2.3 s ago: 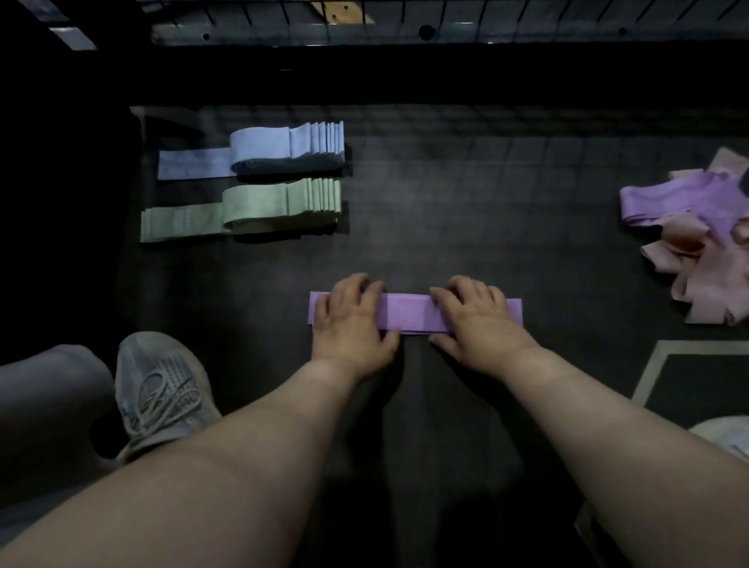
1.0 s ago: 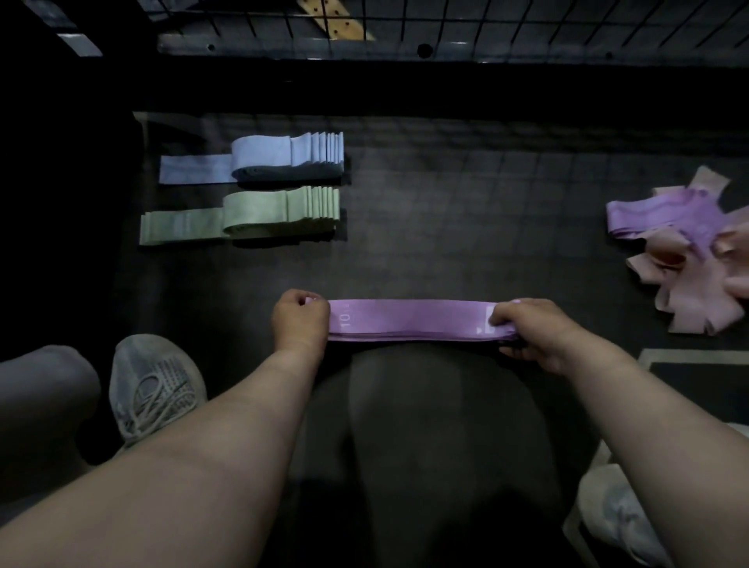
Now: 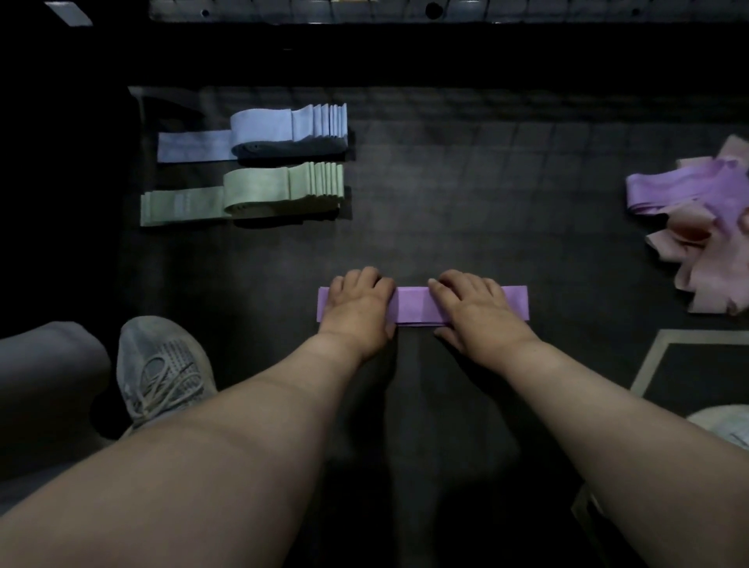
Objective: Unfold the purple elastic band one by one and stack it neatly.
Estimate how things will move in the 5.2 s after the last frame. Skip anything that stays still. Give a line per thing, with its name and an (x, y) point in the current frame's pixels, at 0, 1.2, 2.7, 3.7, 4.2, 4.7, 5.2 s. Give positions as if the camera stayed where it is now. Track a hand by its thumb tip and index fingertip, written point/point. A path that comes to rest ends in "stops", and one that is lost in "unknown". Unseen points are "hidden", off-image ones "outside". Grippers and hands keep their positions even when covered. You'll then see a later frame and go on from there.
purple elastic band: (691, 189) (691, 189) (691, 189) (691, 189) (691, 189) (673, 191) (618, 166)
pink elastic band: (720, 281) (720, 281) (720, 281) (720, 281) outside (706, 277) (706, 277)
pink elastic band: (691, 225) (691, 225) (691, 225) (683, 218) (679, 214) (656, 245) (656, 245)
left hand: (397, 316)/(394, 280) (333, 293)/(308, 284) (505, 240)/(486, 227) (612, 217)/(597, 208) (632, 220)/(622, 220) (638, 216)/(632, 211) (595, 173)/(596, 187)
right hand: (436, 320)/(430, 274) (524, 298)/(532, 301) (584, 259)/(595, 254) (721, 217)/(748, 208) (691, 206)/(687, 209) (674, 217)/(698, 193) (608, 189)/(587, 186)

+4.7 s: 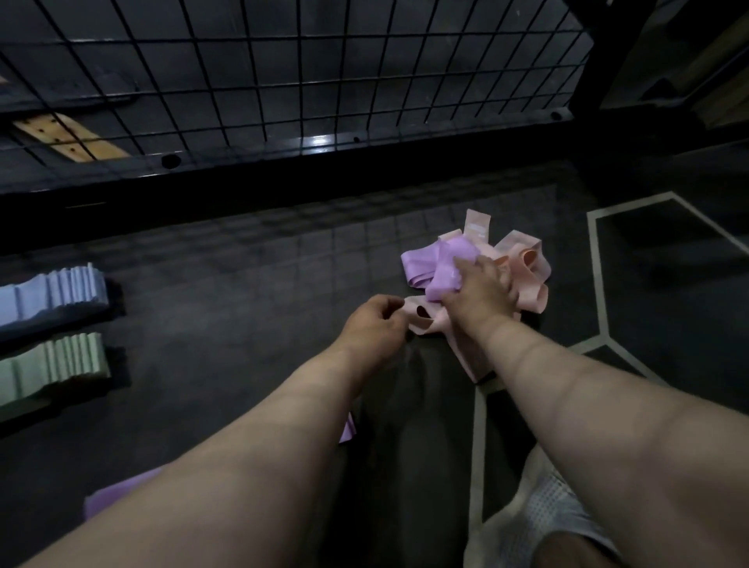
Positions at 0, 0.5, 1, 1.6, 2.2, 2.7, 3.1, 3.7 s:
purple elastic band: (439, 265) (371, 269) (282, 290) hidden hidden hidden hidden hidden
left hand: (403, 308)/(403, 299) (353, 281)/(362, 291) (209, 237)/(217, 226) unknown
right hand: (445, 289)/(455, 264) (363, 296)/(350, 294) (313, 355)/(306, 325) unknown

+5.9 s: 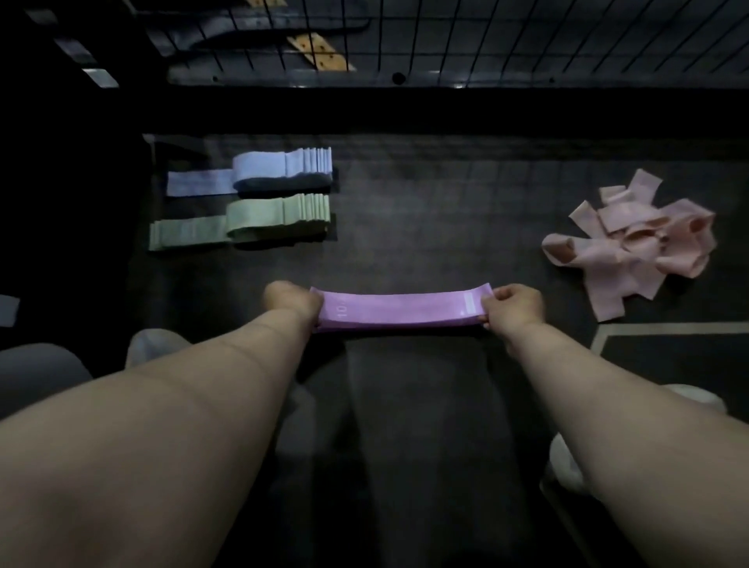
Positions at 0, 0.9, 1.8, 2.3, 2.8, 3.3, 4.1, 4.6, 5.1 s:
stack of purple elastic bands: (400, 324) (400, 324) (398, 309) (397, 306) (392, 308) (397, 302) (418, 297) (410, 301) (415, 267)
left hand: (319, 287)/(311, 296) (325, 299)/(303, 298) (328, 317)/(328, 309) (327, 296)/(318, 291) (317, 296)/(313, 294) (348, 279)/(344, 277) (422, 296)/(418, 298) (383, 296)/(395, 283) (386, 310)/(387, 289)
right hand: (485, 296)/(484, 297) (474, 302)/(490, 300) (465, 305)/(469, 299) (467, 302)/(470, 302) (465, 309)/(470, 313) (446, 295)/(454, 303) (417, 291)/(424, 298) (419, 299)/(425, 293) (433, 275)/(429, 263)

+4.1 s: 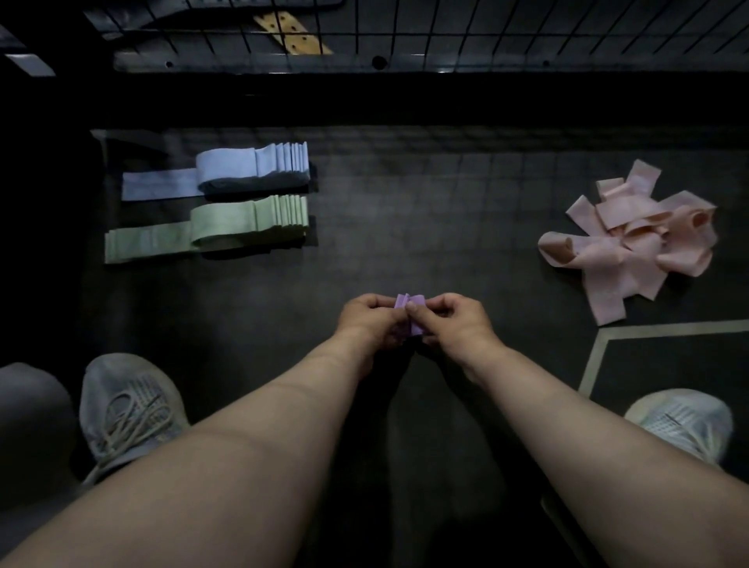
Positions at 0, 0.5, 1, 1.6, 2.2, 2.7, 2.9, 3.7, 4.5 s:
stack of purple elastic bands: (408, 314) (401, 318) (408, 283) (410, 275) (392, 315) (394, 327) (394, 328) (266, 279) (265, 282)
left hand: (413, 309)/(409, 310) (370, 309)/(382, 295) (374, 326)/(374, 303) (378, 311)/(381, 303) (371, 338)/(351, 305) (366, 332)/(338, 309) (359, 335)/(354, 322) (225, 283)/(217, 277) (235, 299)/(213, 257)
right hand: (407, 303)/(415, 311) (409, 312)/(416, 305) (424, 290)/(420, 277) (418, 266)/(419, 258) (423, 308)/(420, 308) (423, 322)/(427, 323) (421, 324)/(425, 323) (289, 272)/(296, 275) (275, 296)/(295, 242)

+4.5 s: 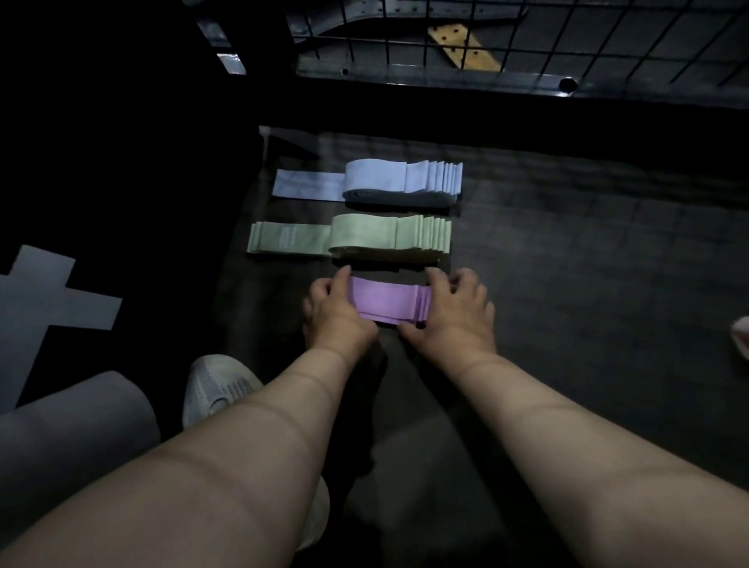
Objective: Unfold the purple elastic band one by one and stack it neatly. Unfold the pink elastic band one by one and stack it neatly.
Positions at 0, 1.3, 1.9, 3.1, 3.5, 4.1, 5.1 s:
stack of purple elastic bands: (387, 301) (403, 302) (403, 302) (411, 325) stops
left hand: (359, 315)/(345, 267) (378, 312)/(374, 272) (389, 314)/(375, 263) (517, 248)/(534, 134) unknown
right hand: (401, 322)/(432, 268) (429, 301)/(439, 287) (418, 301)/(453, 283) outside outside unknown

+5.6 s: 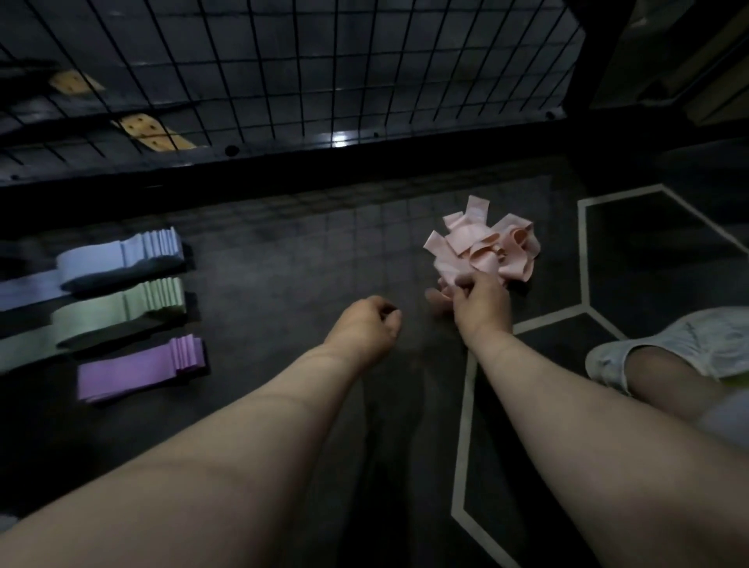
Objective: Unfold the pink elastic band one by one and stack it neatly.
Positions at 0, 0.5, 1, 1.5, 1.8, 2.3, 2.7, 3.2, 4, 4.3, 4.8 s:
pink elastic band: (466, 281) (341, 326) (138, 442) (315, 380) (342, 375) (409, 286) (421, 239) (360, 376) (496, 207) (622, 173) (430, 303)
pink elastic band: (442, 296) (433, 315) (268, 364) (406, 356) (464, 316) (454, 310) (467, 338) (439, 422) stops
left hand: (398, 310)/(394, 311) (366, 360)/(356, 205) outside/(9, 473) (173, 481)/(262, 427) (327, 355)/(380, 298) (419, 334)/(465, 304) (389, 305)/(417, 246) (451, 426)/(467, 298) (352, 473)/(357, 441) (320, 431)/(301, 382) (232, 187)/(266, 170)
right hand: (458, 285)/(457, 278) (411, 292)/(429, 281) (327, 512)/(294, 401) (507, 351)/(438, 360) (574, 279)/(481, 272) (456, 325)/(484, 306) (556, 236)/(562, 239) (496, 351)/(438, 304) unknown

